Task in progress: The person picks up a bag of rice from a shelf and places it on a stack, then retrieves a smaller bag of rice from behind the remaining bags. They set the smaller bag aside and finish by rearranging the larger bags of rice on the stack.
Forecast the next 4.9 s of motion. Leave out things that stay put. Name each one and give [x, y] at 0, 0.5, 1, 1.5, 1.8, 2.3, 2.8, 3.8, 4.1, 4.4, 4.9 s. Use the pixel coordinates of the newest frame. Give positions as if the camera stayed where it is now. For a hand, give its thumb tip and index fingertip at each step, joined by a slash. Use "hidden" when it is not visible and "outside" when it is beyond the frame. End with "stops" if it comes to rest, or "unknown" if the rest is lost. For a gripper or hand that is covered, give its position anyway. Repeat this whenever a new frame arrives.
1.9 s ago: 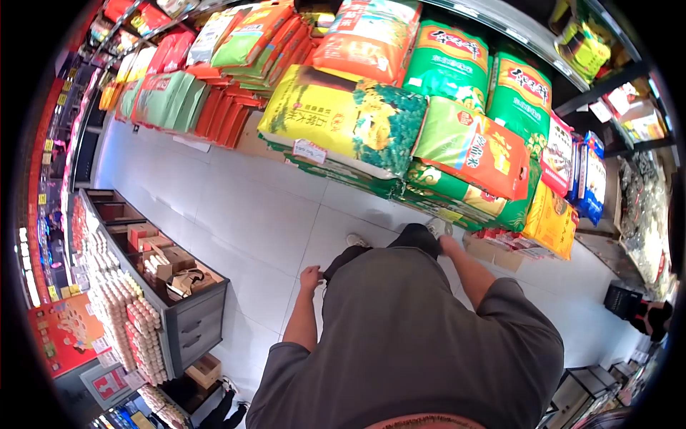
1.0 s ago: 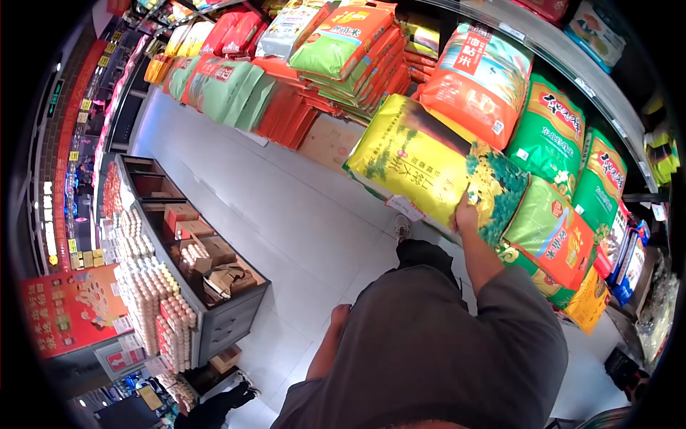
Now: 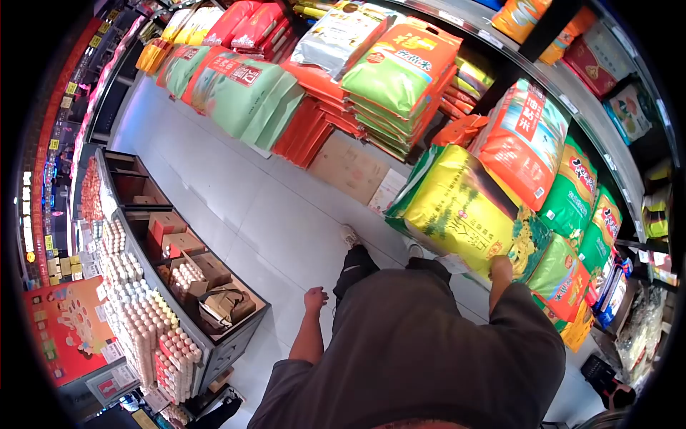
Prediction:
left hand: [321, 285]/[322, 285] [279, 252]/[283, 250] [269, 194]/[274, 190] [160, 105]/[157, 92] [68, 127]/[50, 137] [76, 84]/[63, 88] [73, 132]/[65, 128] [169, 119]/[169, 114] [167, 108]/[168, 103] [164, 112]/[165, 108] [149, 121]/[152, 118]
right hand: [502, 247]/[496, 262] [375, 200]/[384, 207] [352, 178]/[352, 180] [216, 14]/outside unknown

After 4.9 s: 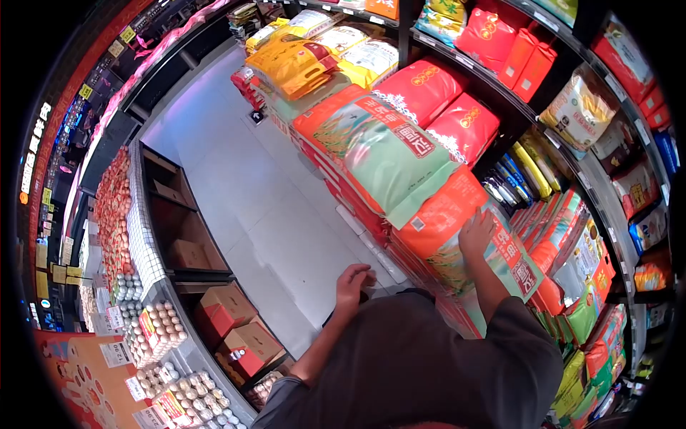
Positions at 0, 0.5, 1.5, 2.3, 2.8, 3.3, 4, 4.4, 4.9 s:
left hand: [362, 271]/[367, 266] [301, 237]/[308, 233] [284, 40]/[292, 25] [342, 110]/[349, 97] [349, 106]/[354, 92] [348, 106]/[356, 93] [346, 102]/[356, 93] [351, 101]/[358, 91] [366, 104]/[374, 100]
right hand: [468, 218]/[479, 205] [467, 212]/[479, 203] [480, 203]/[493, 201] [415, 171]/[426, 176] [393, 173]/[408, 177] [394, 145]/[412, 141] [412, 134]/[424, 131] [416, 125]/[428, 126] [403, 127]/[415, 124]

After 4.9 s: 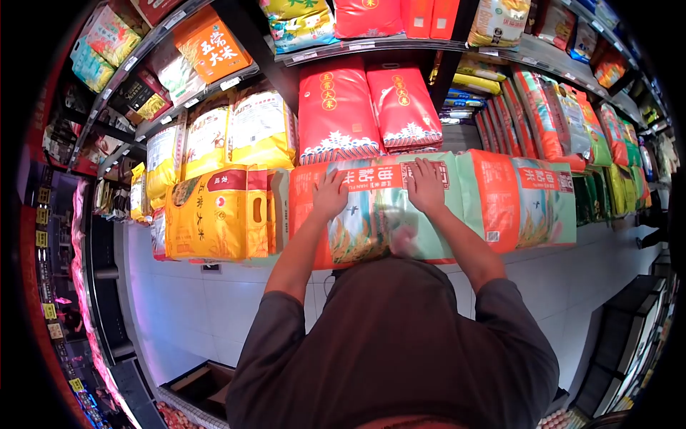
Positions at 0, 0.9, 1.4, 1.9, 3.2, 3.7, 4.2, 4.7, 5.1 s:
left hand: [346, 184]/[343, 171] [324, 248]/[324, 233] [306, 229]/[297, 216] [302, 225]/[293, 215] [303, 227]/[292, 215] [300, 232]/[290, 221] [298, 241]/[290, 229] stops
right hand: [410, 176]/[413, 161] [439, 240]/[434, 224] [444, 236]/[454, 216] [440, 227]/[452, 207] [444, 228]/[453, 207] [442, 235]/[457, 220] [448, 247]/[458, 233] [449, 252]/[456, 238] [444, 254]/[456, 242]

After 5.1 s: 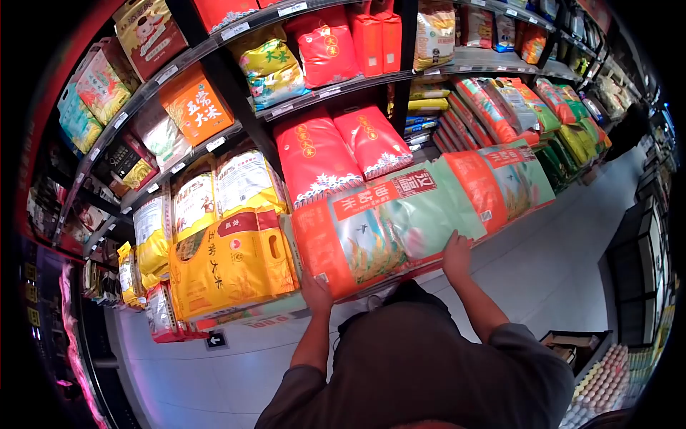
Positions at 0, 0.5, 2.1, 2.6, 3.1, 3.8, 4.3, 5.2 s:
left hand: [319, 275]/[306, 266] [318, 275]/[305, 265] [349, 398]/[346, 395] [311, 401]/[312, 393] [273, 388]/[274, 382] [180, 324]/[179, 318] [168, 287]/[179, 280] [175, 279]/[187, 278]
right hand: [452, 242]/[459, 228] [446, 260]/[453, 232] [457, 347]/[459, 335] [398, 327]/[407, 329] [296, 346]/[307, 350] [292, 266]/[284, 264] [279, 252]/[278, 247] [237, 260]/[251, 238]

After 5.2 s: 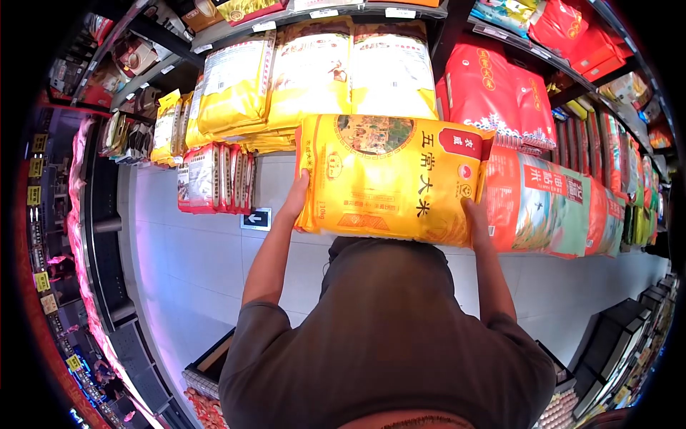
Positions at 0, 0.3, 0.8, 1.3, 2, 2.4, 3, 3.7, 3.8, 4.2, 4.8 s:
golden yellow rice bag with red label: [388, 178] [390, 177] [391, 173] [394, 176] [410, 178] stops
left hand: [305, 165]/[316, 165] [304, 164]/[313, 162] [305, 163]/[314, 157] [301, 224]/[298, 207] [370, 295]/[369, 290] [447, 299]/[455, 289] [540, 254]/[547, 244] [571, 226]/[580, 213] [570, 226]/[578, 211] [578, 224]/[583, 209] [586, 235]/[588, 220]
right hand: [467, 195]/[478, 171] [466, 194]/[479, 169] [469, 202]/[479, 182] [430, 275]/[432, 263] [470, 324]/[469, 317] [484, 329]/[482, 328] [518, 308]/[520, 298] [543, 287]/[541, 285] [546, 285]/[543, 282] [566, 294]/[567, 293] [557, 327]/[553, 328]

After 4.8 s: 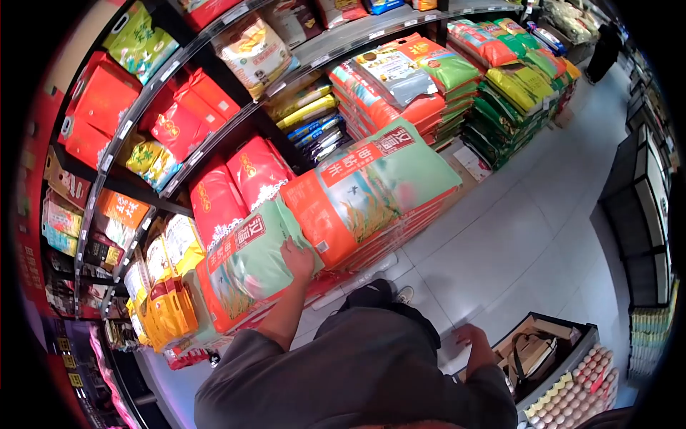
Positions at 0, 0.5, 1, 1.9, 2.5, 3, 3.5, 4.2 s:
left hand: [306, 245]/[289, 233] [366, 200]/[357, 184] [426, 168]/[427, 154] [473, 183]/[466, 186] [486, 172]/[483, 175] [515, 115]/[510, 119] [563, 94]/[562, 93] [554, 94]/[545, 86]
right hand: [452, 330]/[454, 332] [453, 262]/[453, 263] [477, 218]/[478, 219] [533, 194]/[530, 198] [553, 174]/[551, 178] [561, 139]/[559, 143] [586, 161]/[585, 164] [590, 126]/[589, 129]

